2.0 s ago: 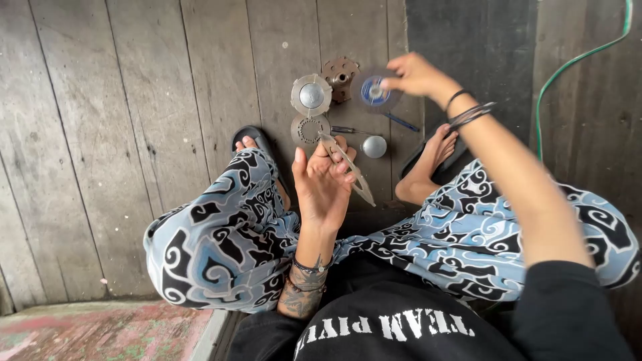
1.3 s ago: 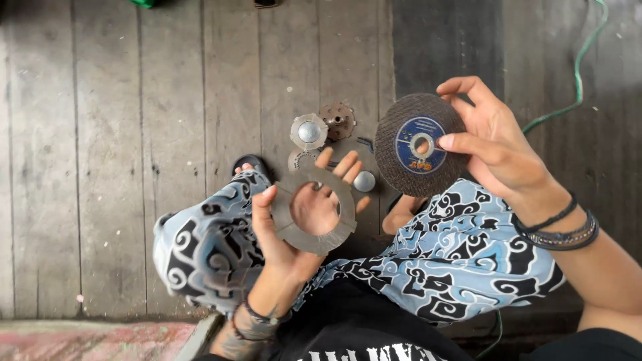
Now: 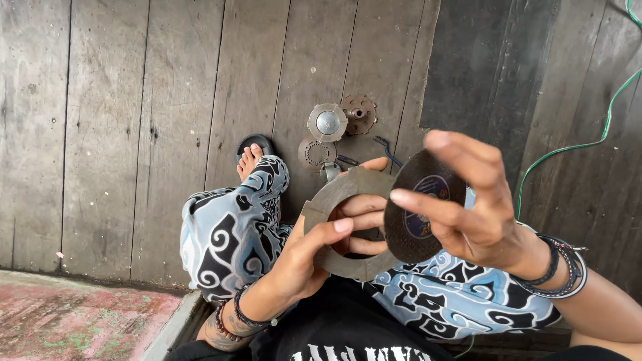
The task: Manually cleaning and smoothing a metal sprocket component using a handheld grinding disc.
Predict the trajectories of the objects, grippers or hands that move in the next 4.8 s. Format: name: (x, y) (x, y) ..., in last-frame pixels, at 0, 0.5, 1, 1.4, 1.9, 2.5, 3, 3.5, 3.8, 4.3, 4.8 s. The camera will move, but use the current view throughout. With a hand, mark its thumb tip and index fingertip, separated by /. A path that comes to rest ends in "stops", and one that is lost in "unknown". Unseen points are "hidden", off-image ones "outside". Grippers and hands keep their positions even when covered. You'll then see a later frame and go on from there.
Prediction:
flat gray metal ring with tabs: (356, 224) (363, 230) (338, 244) (300, 204) (299, 212) (301, 218) (284, 223) (290, 226) (291, 218) (285, 226) (286, 220)
dark grinding disc with blue label: (425, 206) (441, 212) (429, 224) (405, 251) (389, 278) (411, 247) (395, 264) (392, 276) (410, 241) (395, 270) (402, 240)
left hand: (349, 226)/(375, 163) (330, 272)/(392, 174) (345, 303)/(329, 147) (249, 223)/(330, 132) (241, 257)/(300, 117) (260, 248)/(298, 137) (249, 248)/(278, 160) (261, 252)/(290, 162) (251, 240)/(287, 153) (258, 249)/(280, 170) (260, 239)/(286, 170)
right hand: (425, 214)/(398, 197) (404, 254)/(413, 198) (390, 272)/(406, 204) (390, 310)/(376, 227) (417, 341)/(347, 233) (394, 302)/(386, 244) (375, 322)/(366, 269) (373, 324)/(360, 287) (389, 299)/(380, 245) (373, 314)/(361, 279) (379, 300)/(373, 244)

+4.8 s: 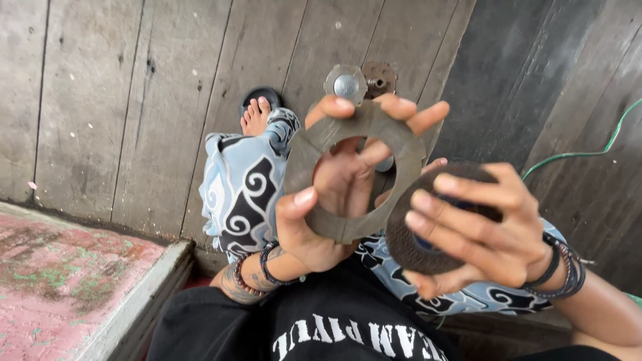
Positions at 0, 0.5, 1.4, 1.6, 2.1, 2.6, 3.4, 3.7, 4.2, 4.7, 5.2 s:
flat gray metal ring with tabs: (353, 173) (361, 181) (361, 185) (359, 187) (360, 180) (367, 188) (369, 185) (368, 184) (364, 181) (364, 176) (376, 182)
dark grinding disc with blue label: (443, 219) (433, 242) (445, 244) (451, 244) (466, 224) (438, 248) (456, 221) (468, 220) (454, 238) (465, 219) (474, 212)
left hand: (318, 191)/(364, 117) (332, 201)/(365, 118) (325, 208)/(360, 127) (319, 204)/(357, 129) (321, 199)/(359, 123) (327, 209)/(370, 133) (332, 205)/(379, 129) (330, 203)/(374, 124) (327, 202)/(363, 123) (325, 195)/(363, 116) (334, 203)/(386, 124)
right hand: (407, 276)/(411, 218) (394, 290)/(400, 236) (401, 297)/(410, 242) (408, 293)/(416, 242) (421, 278)/(431, 224) (402, 290)/(406, 246) (410, 272)/(421, 222) (420, 278)/(427, 220) (410, 289)/(418, 240) (423, 270)/(428, 222) (421, 266)/(436, 213)

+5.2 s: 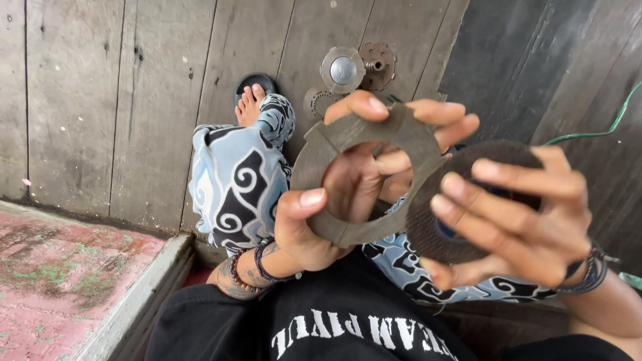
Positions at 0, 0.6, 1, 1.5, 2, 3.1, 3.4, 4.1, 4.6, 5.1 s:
flat gray metal ring with tabs: (367, 176) (370, 184) (372, 190) (371, 187) (372, 185) (381, 197) (374, 183) (365, 180) (365, 181) (348, 190)
dark grinding disc with blue label: (475, 203) (466, 218) (462, 230) (464, 228) (485, 207) (573, 182) (587, 163) (524, 129) (454, 246) (413, 262)
left hand: (322, 201)/(378, 112) (328, 206)/(402, 119) (323, 209)/(401, 127) (318, 202)/(395, 123) (322, 197)/(387, 123) (325, 193)/(401, 139) (319, 204)/(389, 106) (288, 182)/(382, 94) (272, 192)/(357, 99) (311, 240)/(328, 135)
right hand: (419, 259)/(434, 204) (414, 268)/(424, 220) (413, 268)/(418, 237) (414, 262)/(421, 229) (428, 250)/(441, 213) (561, 161)/(572, 163) outside/(594, 124) outside/(540, 83) (462, 316)/(431, 263) (401, 323)/(375, 277)

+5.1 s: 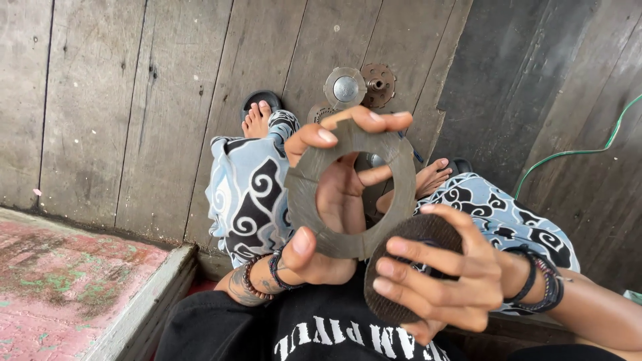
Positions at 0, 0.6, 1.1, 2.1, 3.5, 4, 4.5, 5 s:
flat gray metal ring with tabs: (351, 191) (356, 194) (355, 194) (342, 189) (375, 178) (383, 178) (395, 193) (377, 184)
dark grinding disc with blue label: (414, 267) (417, 266) (418, 270) (424, 276) (446, 247) (475, 221) (490, 221) (450, 252)
left hand: (317, 237)/(332, 140) (334, 255)/(332, 146) (336, 253)/(332, 147) (335, 252)/(321, 149) (333, 197)/(386, 115) (327, 203)/(413, 96) (336, 278)/(421, 107) (324, 216)/(389, 124)
right hand: (404, 327)/(378, 282) (410, 332)/(386, 279) (409, 329)/(388, 281) (412, 334)/(395, 289) (416, 303)/(407, 253) (425, 287)/(437, 224) (438, 262)/(450, 220) (414, 292)/(409, 255)

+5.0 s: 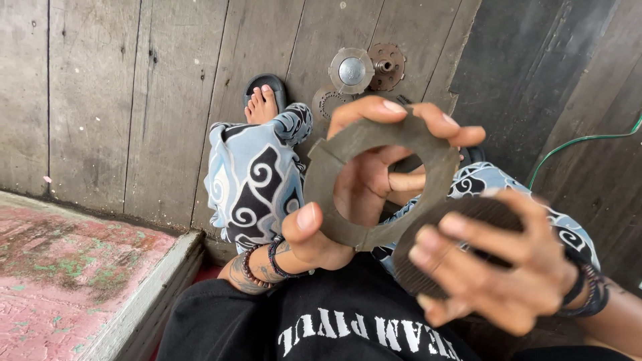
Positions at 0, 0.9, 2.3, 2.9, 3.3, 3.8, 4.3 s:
flat gray metal ring with tabs: (380, 182) (379, 180) (406, 206) (408, 204) (414, 198) (410, 203) (404, 209)
dark grinding disc with blue label: (459, 249) (460, 248) (502, 216) (503, 200) (499, 188) (499, 193) (507, 202)
left hand: (322, 216)/(394, 115) (317, 205)/(390, 117) (358, 213)/(452, 198) (369, 206)/(456, 149) (379, 204)/(457, 139) (374, 206)/(448, 157) (363, 205)/(372, 213)
right hand: (421, 288)/(416, 251) (423, 281)/(416, 247) (444, 251)/(449, 217) (446, 241)/(453, 202) (441, 227)/(453, 191) (445, 230)/(450, 199) (458, 229)/(452, 208)

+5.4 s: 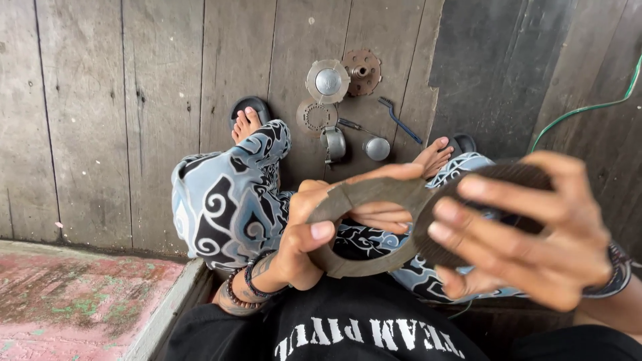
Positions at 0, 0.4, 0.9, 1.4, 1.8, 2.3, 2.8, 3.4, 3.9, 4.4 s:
flat gray metal ring with tabs: (371, 228) (366, 222) (363, 222) (367, 233) (365, 224) (363, 218) (368, 218) (375, 217) (358, 188) (317, 188)
dark grinding disc with blue label: (483, 215) (475, 229) (489, 213) (542, 183) (507, 197) (497, 198) (485, 199) (522, 244) (516, 226) (441, 255)
left hand: (326, 232)/(354, 225) (316, 231)/(342, 233) (313, 233)/(329, 238) (312, 244)/(325, 242) (309, 236)/(340, 229) (308, 234)/(344, 219) (319, 212)/(380, 146) (333, 209)/(384, 167) (258, 224)/(354, 119) (230, 249)/(254, 81)
right hand: (441, 245)/(432, 226) (436, 255)/(422, 243) (440, 246)/(440, 226) (497, 260)/(515, 192) (462, 260)/(471, 219) (450, 252)/(452, 219) (451, 263)/(449, 216) (604, 288)/(458, 235) (624, 231)/(431, 178) (507, 255)/(369, 222)

